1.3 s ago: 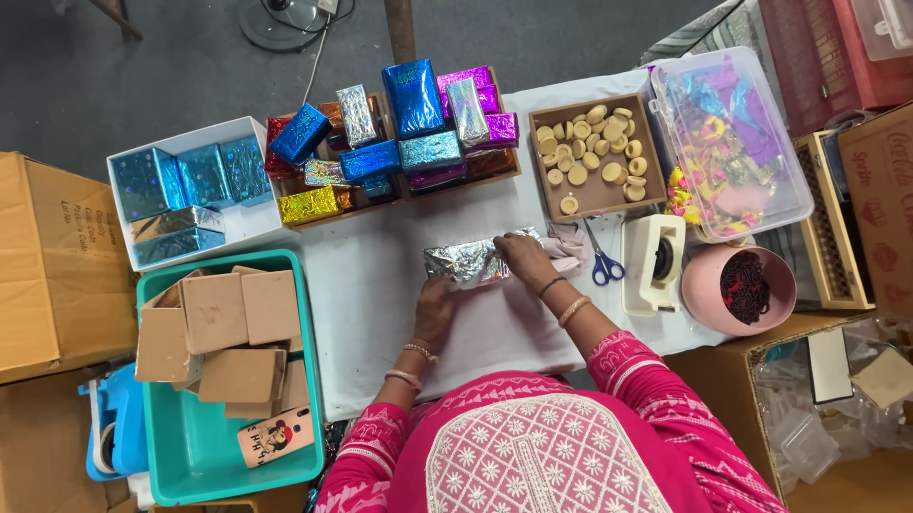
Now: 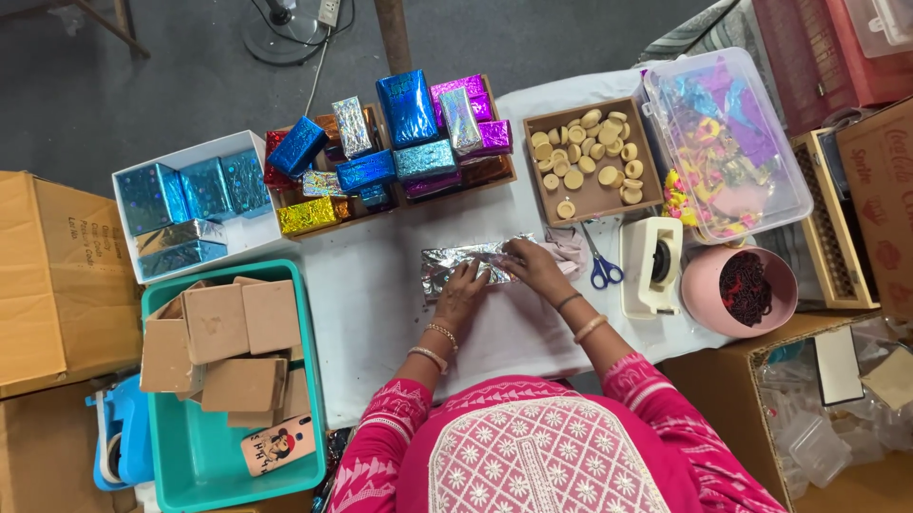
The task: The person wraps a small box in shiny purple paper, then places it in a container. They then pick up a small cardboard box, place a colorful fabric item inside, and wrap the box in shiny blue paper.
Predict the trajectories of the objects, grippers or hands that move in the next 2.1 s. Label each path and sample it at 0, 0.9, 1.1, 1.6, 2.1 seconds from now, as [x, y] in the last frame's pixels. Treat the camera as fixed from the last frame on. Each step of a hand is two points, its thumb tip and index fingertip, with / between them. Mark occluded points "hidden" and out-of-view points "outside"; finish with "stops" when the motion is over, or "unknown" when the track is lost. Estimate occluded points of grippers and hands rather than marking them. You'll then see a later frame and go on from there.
right hand: [499, 264]/[506, 254] [533, 269]/[538, 255] [541, 260]/[543, 254] [523, 258]/[529, 253] [527, 255]/[531, 248]

